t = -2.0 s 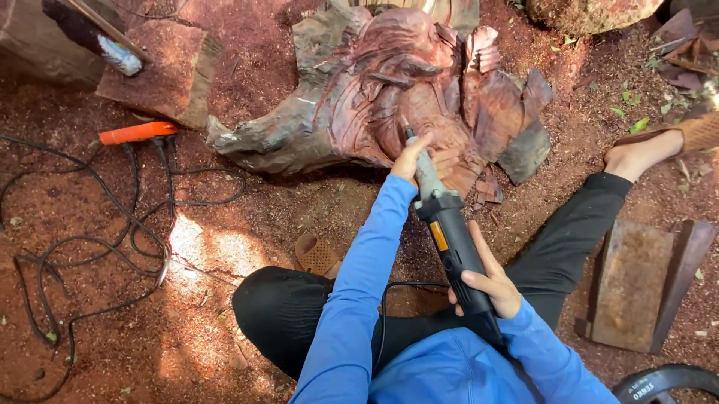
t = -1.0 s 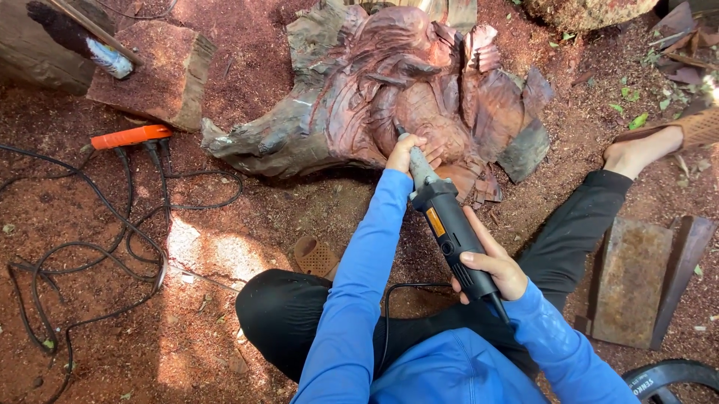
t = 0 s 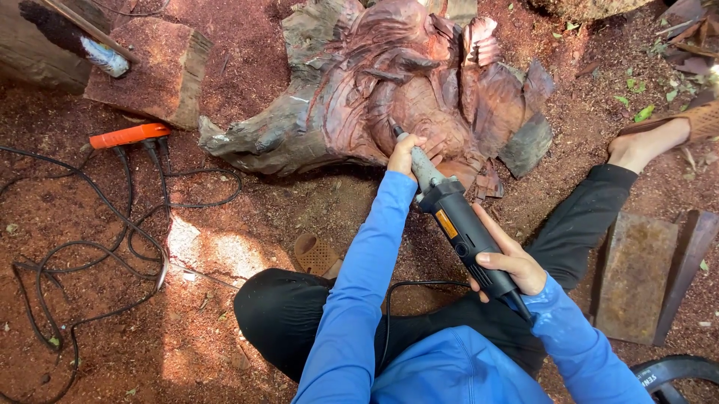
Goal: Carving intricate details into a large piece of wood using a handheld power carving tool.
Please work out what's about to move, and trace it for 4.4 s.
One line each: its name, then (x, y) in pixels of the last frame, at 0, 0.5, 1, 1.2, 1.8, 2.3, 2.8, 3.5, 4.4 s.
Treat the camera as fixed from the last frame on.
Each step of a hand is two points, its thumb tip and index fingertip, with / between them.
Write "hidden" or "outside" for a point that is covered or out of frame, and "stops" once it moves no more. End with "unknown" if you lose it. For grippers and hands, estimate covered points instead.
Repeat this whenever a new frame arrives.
right hand: (478, 259)/(474, 203) (475, 273)/(475, 212) (465, 264)/(468, 203) (467, 263)/(469, 203) (477, 263)/(473, 202) (478, 263)/(476, 203) (478, 263)/(476, 201) (470, 267)/(471, 206) (462, 263)/(466, 204)

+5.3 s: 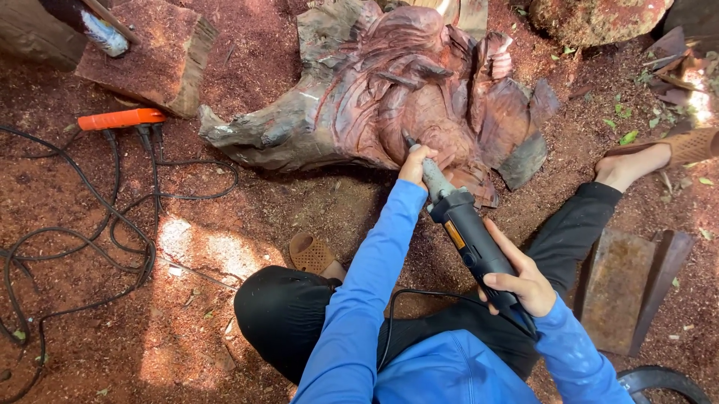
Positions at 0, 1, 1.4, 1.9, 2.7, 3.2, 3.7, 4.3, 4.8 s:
black and gray rotary carving tool: (464, 228) (491, 264) (544, 266) (575, 271) (480, 220) (480, 201) (474, 195) (473, 183) (467, 176)
left hand: (438, 145)/(430, 155) (478, 188)/(485, 187) (421, 233)/(420, 239) (337, 290)/(335, 284) (476, 144)/(475, 150) (469, 135)/(467, 138) (462, 129)/(448, 129) (458, 116)/(448, 122) (448, 119)/(439, 121)
right hand: (486, 281)/(487, 220) (509, 332)/(504, 274) (567, 348)/(514, 321) (587, 359)/(538, 325) (499, 287)/(494, 236) (506, 258)/(515, 199) (508, 250)/(512, 192) (512, 240)/(507, 183) (505, 226)/(505, 173)

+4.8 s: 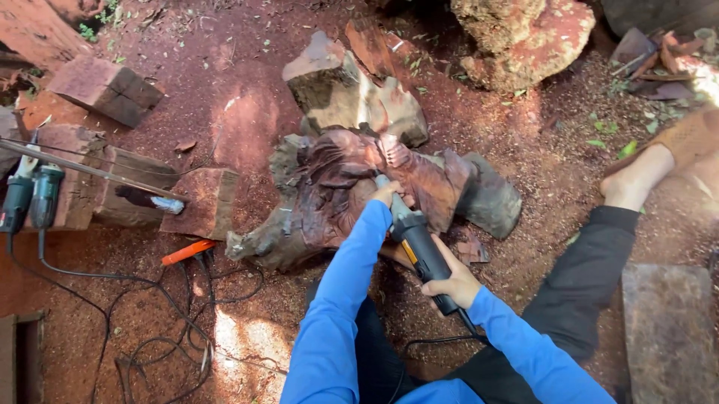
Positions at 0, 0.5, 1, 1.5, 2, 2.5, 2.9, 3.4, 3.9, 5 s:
black and gray rotary carving tool: (416, 240) (418, 242) (421, 245) (420, 247) (425, 251) (424, 253) (426, 251) stops
left hand: (404, 189)/(400, 191) (403, 189)/(404, 193) (405, 194)/(408, 196) (404, 199)/(406, 200) (404, 198)/(405, 199) (400, 200)/(403, 202) (404, 199)/(407, 199) (402, 198)/(411, 193) (401, 192)/(395, 205) (414, 192)/(413, 196)
right hand: (418, 292)/(429, 236) (428, 291)/(431, 231) (431, 296)/(430, 233) (420, 299)/(430, 239) (426, 299)/(431, 240) (426, 305)/(430, 243) (430, 306)/(431, 243) (434, 308)/(431, 243) (430, 304)/(433, 243) (424, 302)/(434, 240)

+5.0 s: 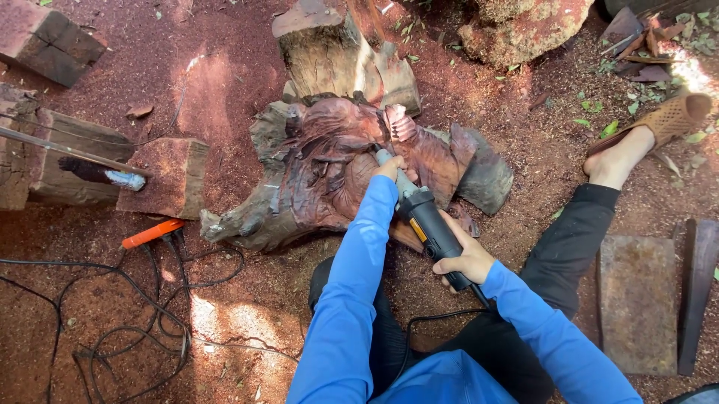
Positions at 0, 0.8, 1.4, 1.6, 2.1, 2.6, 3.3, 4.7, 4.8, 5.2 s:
black and gray rotary carving tool: (425, 219) (431, 220) (434, 218) (431, 219) (433, 218) (434, 217) (434, 222) (417, 211) (419, 213) (443, 239)
left hand: (406, 163)/(404, 167) (391, 161)/(396, 171) (407, 165)/(405, 169) (391, 162)/(398, 171) (401, 158)/(408, 173) (412, 167)/(413, 165) (412, 166)/(416, 169) (417, 154)/(406, 161) (413, 157)/(403, 164) (433, 174)/(437, 175)
right hand: (433, 272)/(438, 210) (445, 276)/(444, 212) (445, 274)/(446, 211) (443, 276)/(444, 212) (436, 275)/(441, 212) (436, 274)/(441, 210) (428, 278)/(436, 215) (409, 267)/(421, 204) (412, 271)/(422, 207) (445, 308)/(444, 239)

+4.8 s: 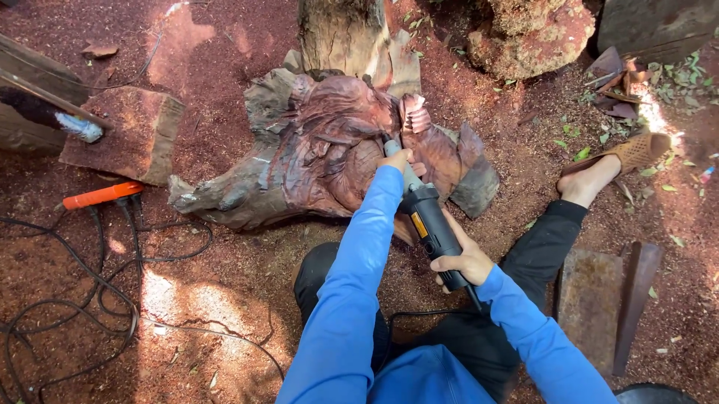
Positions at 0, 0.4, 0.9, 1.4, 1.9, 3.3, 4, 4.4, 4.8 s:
black and gray rotary carving tool: (426, 213) (450, 242) (388, 274) (354, 263) (351, 265) (348, 258) (344, 259) (356, 263) (360, 267)
left hand: (419, 157)/(404, 163) (440, 176)/(443, 178) (356, 217)/(346, 217) (323, 213)/(324, 217) (321, 216)/(320, 220) (315, 211)/(315, 215) (314, 210)/(314, 214) (328, 219)/(321, 220) (331, 222)/(330, 226)
right hand: (431, 269)/(441, 206) (457, 310)/(459, 241) (409, 336)/(400, 273) (362, 308)/(364, 268) (365, 306)/(363, 268) (362, 305)/(362, 262) (355, 309)/(356, 265) (371, 308)/(371, 266) (373, 309)/(371, 267)

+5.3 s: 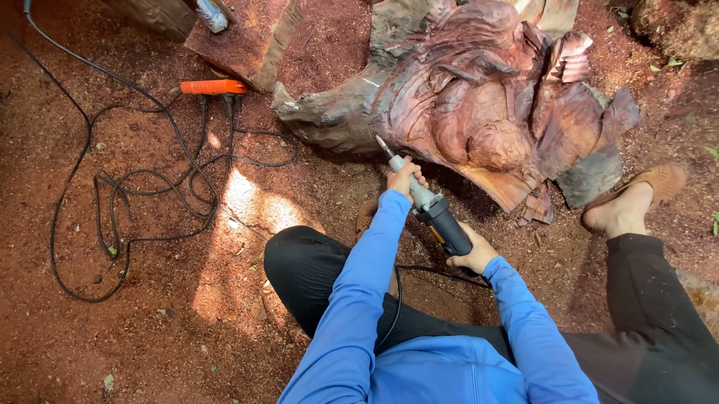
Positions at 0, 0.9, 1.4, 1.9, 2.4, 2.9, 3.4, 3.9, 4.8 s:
black and gray rotary carving tool: (438, 217) (440, 215) (440, 213) (433, 215) (423, 222) (508, 261) (493, 245) (490, 242) (519, 259)
left hand: (418, 165)/(409, 160) (422, 161)/(421, 165) (419, 161)/(409, 164) (423, 156)/(421, 160) (403, 159)/(405, 154) (490, 193)/(483, 199) (475, 181)/(465, 187) (472, 178)/(459, 182) (496, 193)/(494, 196)
right hand: (440, 263)/(446, 220) (443, 259)/(446, 222) (443, 261)/(448, 219) (424, 263)/(440, 225) (422, 278)/(434, 228) (536, 340)/(539, 281) (506, 311)/(512, 258) (499, 307)/(505, 252) (543, 336)/(545, 267)

